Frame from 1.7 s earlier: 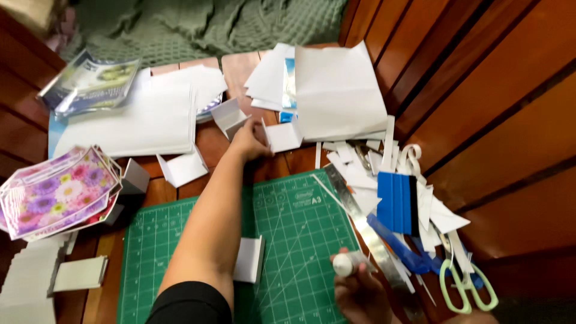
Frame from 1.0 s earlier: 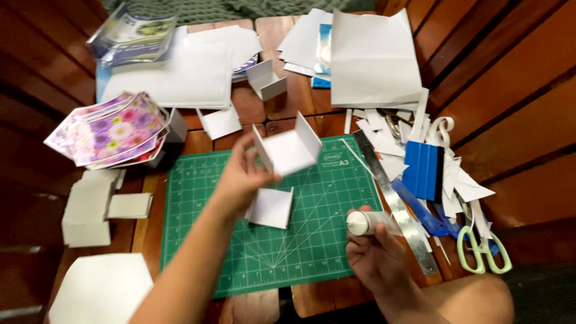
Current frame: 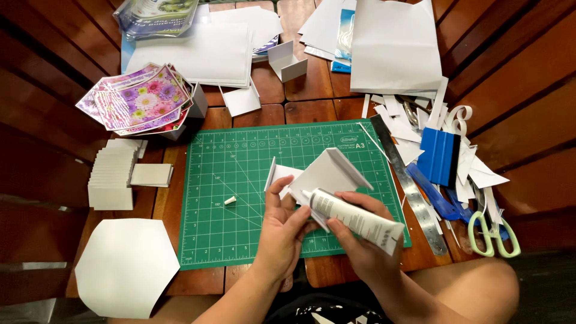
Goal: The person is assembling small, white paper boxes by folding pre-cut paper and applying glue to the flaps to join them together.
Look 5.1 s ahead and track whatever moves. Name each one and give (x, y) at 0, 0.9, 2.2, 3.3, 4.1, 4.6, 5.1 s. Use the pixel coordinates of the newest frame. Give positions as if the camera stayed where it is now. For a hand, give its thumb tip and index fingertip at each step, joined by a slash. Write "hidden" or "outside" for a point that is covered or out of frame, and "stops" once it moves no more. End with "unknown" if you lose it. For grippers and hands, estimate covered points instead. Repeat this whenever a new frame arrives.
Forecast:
folded white U-shaped card: (326, 182) (338, 185) (330, 186) (335, 186) (320, 177) (314, 175) (311, 174)
glue tube: (355, 220) (354, 220) (358, 226) (358, 224) (363, 224) (367, 225) (369, 226)
left hand: (309, 208)/(295, 185) (316, 225)/(302, 185) (307, 222)/(294, 184) (312, 227)/(299, 184) (299, 212)/(284, 172) (295, 209)/(278, 170) (291, 208)/(276, 169)
right hand: (333, 220)/(344, 195) (335, 219)/(344, 198) (341, 225)/(349, 206) (338, 223)/(348, 203) (343, 220)/(351, 203) (347, 222)/(356, 206) (350, 224)/(357, 209)

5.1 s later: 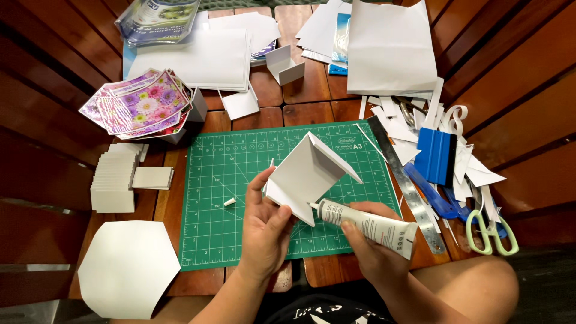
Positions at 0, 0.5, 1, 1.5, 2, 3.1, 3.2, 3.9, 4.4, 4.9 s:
folded white U-shaped card: (308, 175) (297, 171) (291, 177) (290, 180) (287, 186) (286, 178) (288, 175) (300, 156) stops
glue tube: (365, 226) (384, 217) (344, 164) (340, 163) (334, 163) (376, 168) (368, 186) (338, 181) (322, 175) (320, 176)
left hand: (288, 208)/(273, 171) (280, 200)/(264, 167) (286, 202)/(269, 167) (254, 182)/(284, 171) (279, 184)/(267, 170) (257, 176)/(277, 173) (260, 171)/(279, 169) (290, 184)/(286, 164) (296, 190)/(288, 168) (294, 190)/(286, 169)
right hand: (347, 224)/(354, 209) (360, 215)/(368, 202) (340, 141)/(321, 148) (329, 143)/(309, 155) (324, 144)/(302, 157) (385, 154)/(367, 155) (377, 171)/(359, 168) (322, 178)/(329, 163) (304, 174)/(313, 160) (300, 173)/(308, 160)

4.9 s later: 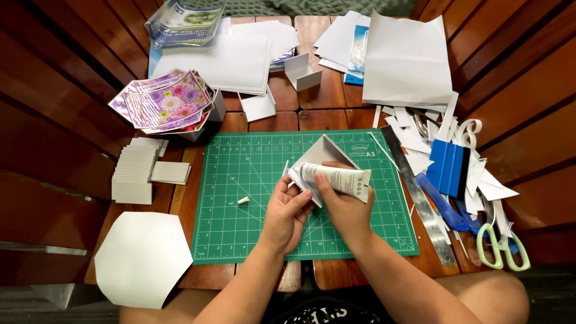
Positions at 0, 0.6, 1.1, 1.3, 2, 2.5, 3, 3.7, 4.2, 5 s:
folded white U-shaped card: (320, 157) (319, 158) (318, 157) (317, 157) (312, 161) (308, 159) (311, 160) (318, 158) (305, 159) (303, 159)
glue tube: (335, 179) (337, 181) (336, 182) (338, 183) (347, 193) (354, 199) (351, 198) (337, 187) (346, 195) (352, 190)
left hand: (309, 192)/(301, 171) (306, 190)/(298, 170) (305, 190)/(297, 169) (304, 191)/(296, 169) (300, 189)/(292, 167) (297, 186)/(288, 165) (298, 187)/(290, 166) (305, 193)/(294, 171) (294, 186)/(284, 165) (292, 185)/(282, 165)
right hand: (316, 176)/(324, 163) (318, 177)/(325, 165) (317, 179)/(324, 167) (319, 180)/(325, 169) (329, 188)/(335, 179) (334, 195)/(340, 185) (331, 194)/(338, 184) (318, 181)/(324, 171) (324, 192)/(331, 184) (328, 194)/(340, 174)

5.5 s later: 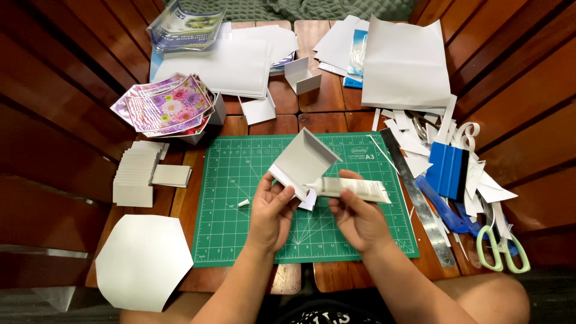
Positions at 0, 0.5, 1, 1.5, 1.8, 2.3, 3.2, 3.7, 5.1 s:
folded white U-shaped card: (303, 162) (317, 134) (350, 144) (345, 142) stops
glue tube: (351, 189) (369, 180) (421, 189) (383, 186) (309, 179) (208, 200) (293, 167) (301, 167) (297, 170)
small white glue cap with pin: (244, 202) (244, 202) (244, 202) (244, 202) (244, 202) (264, 182) (313, 130) (317, 134) (313, 135)
left hand: (292, 188)/(283, 169) (300, 145)/(290, 134) (342, 132)/(338, 137) (368, 187)/(357, 149) (327, 187)/(317, 171) (183, 177)/(203, 167) (301, 165)/(306, 162) (313, 169)/(313, 166) (310, 171)/(311, 166)
right hand: (342, 193)/(343, 175) (384, 185)/(364, 180) (444, 191)/(409, 189) (401, 190)/(375, 185) (333, 187)/(311, 180) (240, 209)/(231, 197) (317, 126)/(308, 119) (321, 130)/(315, 125) (314, 133)/(308, 127)

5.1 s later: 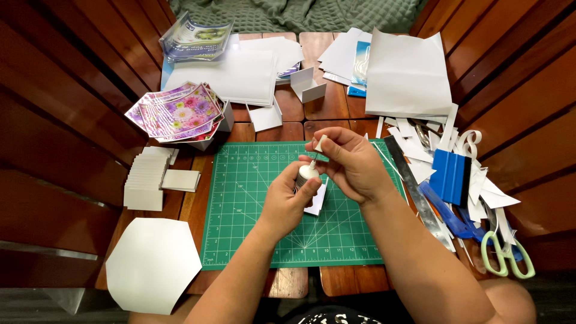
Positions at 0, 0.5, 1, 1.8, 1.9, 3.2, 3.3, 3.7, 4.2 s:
glue tube: (305, 176) (301, 176) (303, 179) (307, 170) (309, 173) (317, 162) (322, 166) (317, 174) (480, 175)
small white glue cap with pin: (320, 143) (323, 147) (325, 151) (317, 169) (318, 173) (355, 166) (358, 166) (351, 179) (502, 198)
left hand: (318, 178)/(319, 173) (316, 179)/(310, 172) (319, 183)/(311, 175) (315, 188)/(307, 177) (315, 196)/(309, 186) (338, 163)/(336, 158) (337, 170)/(339, 161) (329, 179)/(334, 173) (278, 203)/(279, 166)
right hand: (322, 141)/(316, 135) (318, 146)/(320, 138) (321, 151)/(323, 142) (315, 168)/(327, 167) (318, 177)/(327, 179) (353, 165)/(361, 182) (356, 164)/(363, 176) (356, 176)/(354, 191) (507, 201)/(490, 203)

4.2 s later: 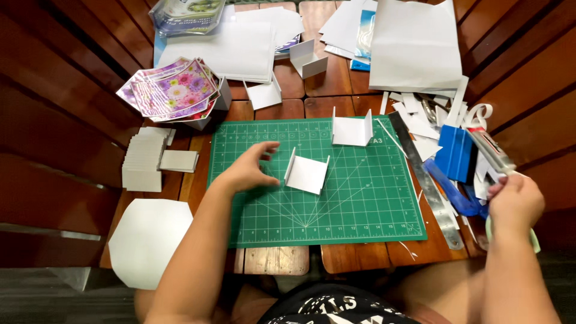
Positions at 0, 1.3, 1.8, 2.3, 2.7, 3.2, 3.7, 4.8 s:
folded white U-shaped card: (307, 174) (303, 174) (309, 178) (305, 183) (306, 184) (309, 184) (306, 189) (297, 193)
left hand: (278, 184)/(278, 145) (282, 195)/(294, 152) (294, 208)/(299, 156) (297, 212)/(301, 159) (296, 214)/(299, 159) (299, 215)/(301, 158) (299, 218)/(301, 162) (303, 220)/(303, 164)
right hand: (517, 178)/(499, 180) (319, 202)/(328, 154) (332, 210)/(339, 158) (336, 212)/(345, 161) (337, 213)/(346, 161) (343, 213)/(350, 161) stops

